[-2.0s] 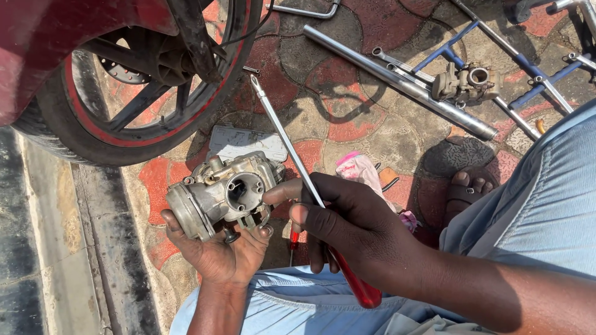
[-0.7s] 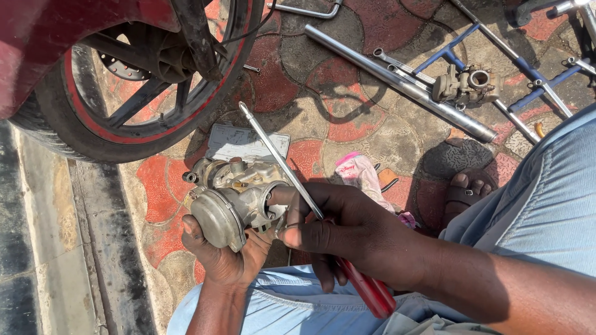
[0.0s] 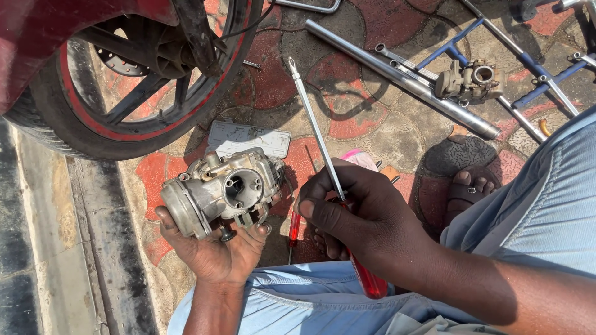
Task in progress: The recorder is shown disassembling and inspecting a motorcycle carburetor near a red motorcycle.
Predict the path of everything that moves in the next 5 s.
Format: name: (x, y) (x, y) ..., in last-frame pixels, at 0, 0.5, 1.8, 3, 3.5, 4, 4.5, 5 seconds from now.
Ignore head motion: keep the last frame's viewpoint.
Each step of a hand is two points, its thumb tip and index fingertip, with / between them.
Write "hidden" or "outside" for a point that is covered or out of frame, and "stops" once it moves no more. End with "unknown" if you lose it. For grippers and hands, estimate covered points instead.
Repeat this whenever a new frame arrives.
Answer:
silver carburetor body: (229, 191) (238, 191) (228, 191) (146, 240) (155, 226) (151, 220) (160, 217) (155, 223)
long red-handled screwdriver: (337, 186) (319, 212) (321, 146) (264, 236) (304, 207) (282, 216) (252, 233) (248, 218)
round metal carburetor top cap: (183, 208) (211, 215) (250, 206) (176, 237) (191, 227) (193, 218) (197, 213) (196, 219)
left hand: (158, 215)/(211, 176) (172, 216)/(226, 175) (207, 216)/(239, 190) (189, 234)/(119, 236) (206, 233)/(136, 225) (204, 224)/(147, 223) (207, 218)/(165, 229) (202, 221)/(163, 225)
right hand: (305, 206)/(311, 214) (291, 239)/(285, 222) (336, 177)/(331, 116) (343, 223)/(320, 183) (360, 200)/(353, 183) (380, 140)/(365, 151) (352, 175)/(359, 148) (355, 167)/(355, 148)

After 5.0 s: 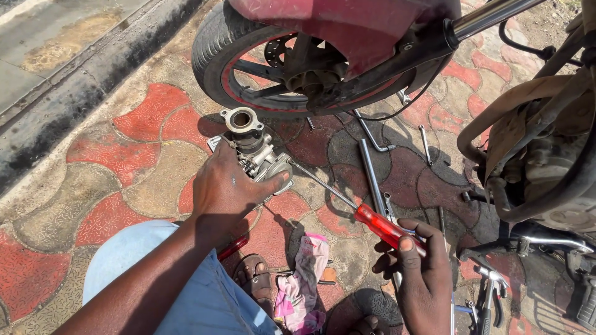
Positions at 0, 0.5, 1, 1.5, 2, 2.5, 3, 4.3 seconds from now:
silver carburetor body: (252, 146) (253, 149) (253, 149) (252, 159) (298, 239) (305, 224) (301, 220) (302, 210)
long red-handled screwdriver: (358, 208) (360, 209) (364, 207) (408, 195) (399, 218) (389, 242) stops
round metal carburetor top cap: (277, 173) (279, 176) (280, 178) (284, 182) (316, 265) (315, 255) (311, 244) (313, 238)
left hand: (286, 179)/(246, 151) (288, 180)/(250, 155) (287, 182)/(249, 157) (284, 179)/(260, 164) (319, 249)/(309, 247) (319, 258)/(291, 229) (317, 256)/(285, 228) (319, 244)/(304, 202)
right hand: (400, 241)/(401, 233) (406, 238)/(413, 222) (401, 240)/(414, 226) (431, 234)/(442, 233) (352, 236)/(355, 240) (331, 238)/(332, 248) (326, 238)/(326, 249) (322, 232)/(326, 243)

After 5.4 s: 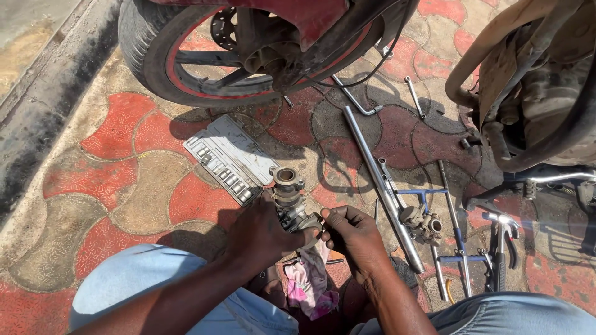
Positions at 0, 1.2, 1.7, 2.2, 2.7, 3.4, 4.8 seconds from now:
silver carburetor body: (292, 203) (283, 217) (280, 218) (285, 214) (289, 214) (292, 213) (287, 222)
round metal carburetor top cap: (309, 227) (314, 225) (369, 207) hidden hidden hidden hidden
long metal coil spring: hidden hidden (320, 230) (320, 221) (364, 215) hidden hidden
left hand: (311, 239)/(274, 217) (294, 199)/(296, 216) (290, 201)/(289, 222) (287, 200)/(291, 213) (288, 201)/(294, 217) (294, 207)/(289, 227) (292, 211)/(296, 222)
right hand: (325, 216)/(326, 222) (302, 246)/(316, 201) (374, 217)/(371, 186) (333, 226)/(343, 196) (361, 216)/(359, 202) (346, 210)/(350, 197) (296, 255)/(315, 233)

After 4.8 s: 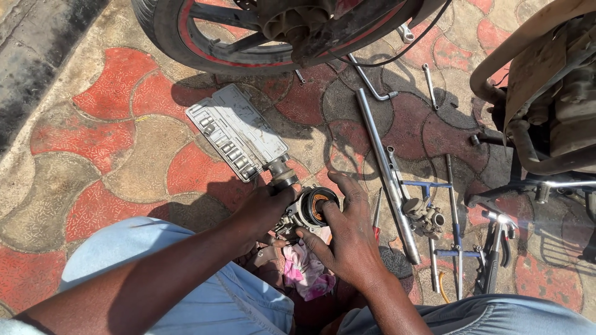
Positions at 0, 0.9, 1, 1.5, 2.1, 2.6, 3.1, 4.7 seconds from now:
silver carburetor body: (296, 200) (306, 231) (305, 247) (272, 201) (290, 216) (320, 179) (320, 179) hidden
black diaphragm slide with orange ring and needle: (320, 206) (420, 198) (424, 197) (433, 190) (410, 193) (385, 198) (373, 208) outside
left hand: (297, 188)/(299, 199) (306, 232)/(297, 230) (303, 249)/(290, 239) (277, 203)/(262, 188) (299, 203)/(281, 184) (373, 212)/(359, 201) (373, 242)/(369, 249) (220, 34)/(224, 9)
right hand: (298, 234)/(320, 213) (432, 212)/(415, 192) (432, 214)/(419, 197) (438, 217)/(431, 196) (426, 203)/(408, 190) (399, 200)/(390, 185) (377, 219)/(364, 220) outside

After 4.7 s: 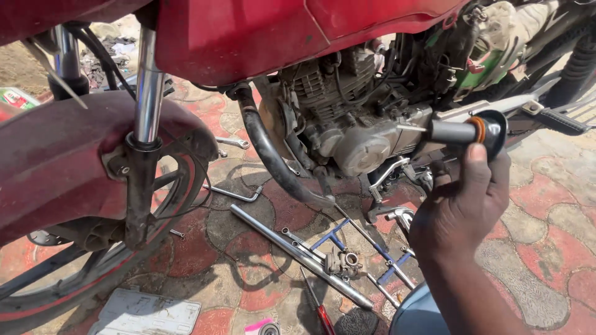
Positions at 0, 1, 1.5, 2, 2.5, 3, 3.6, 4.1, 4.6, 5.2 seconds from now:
black diaphragm slide with orange ring and needle: (468, 132) (388, 76) (383, 73) (379, 76) (372, 76) (374, 75) (385, 74) (392, 91) (388, 96) (362, 188)
left hand: (62, 313)/(49, 299) (394, 101)/(375, 79) (382, 96)/(372, 77) (383, 96)/(377, 83) (373, 94)/(366, 83) (394, 79)/(358, 95) (385, 75)/(361, 100) (365, 81)/(343, 91) (371, 93)/(347, 89) outside/(239, 303)
right hand: (467, 149)/(460, 138) (389, 79)/(384, 78) (381, 76)/(377, 74) (377, 81)/(372, 78) (372, 82)/(366, 76) (377, 82)/(374, 76) (391, 78)/(386, 73) (406, 90)/(397, 92) (401, 96)/(394, 99) (363, 191)/(369, 173)

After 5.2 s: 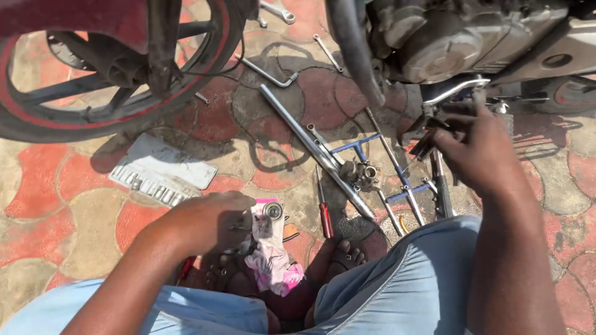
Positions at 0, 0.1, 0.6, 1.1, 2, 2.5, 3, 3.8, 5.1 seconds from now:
silver carburetor body: (238, 244) (238, 244) (251, 243) (262, 245) (223, 220) (240, 231) (238, 235) (248, 245) (253, 242)
black diaphragm slide with orange ring and needle: (428, 141) (409, 151) (309, 206) (305, 219) (281, 202) (266, 223) (262, 232) (273, 257) (272, 249)
left hand: (249, 234)/(256, 204) (230, 229)/(233, 201) (258, 214)/(242, 208) (263, 234)/(245, 230) (218, 225)/(208, 200) (236, 237)/(227, 212) (238, 238)/(226, 210) (240, 254)/(245, 216) (246, 249)/(248, 216)
right hand: (430, 144)/(445, 127) (408, 146)/(416, 133) (312, 204)/(317, 196) (311, 217)/(314, 214) (287, 214)/(287, 199) (270, 241)/(266, 228) (261, 259)/(261, 235) (271, 296)/(290, 266) (269, 292)/(285, 256)

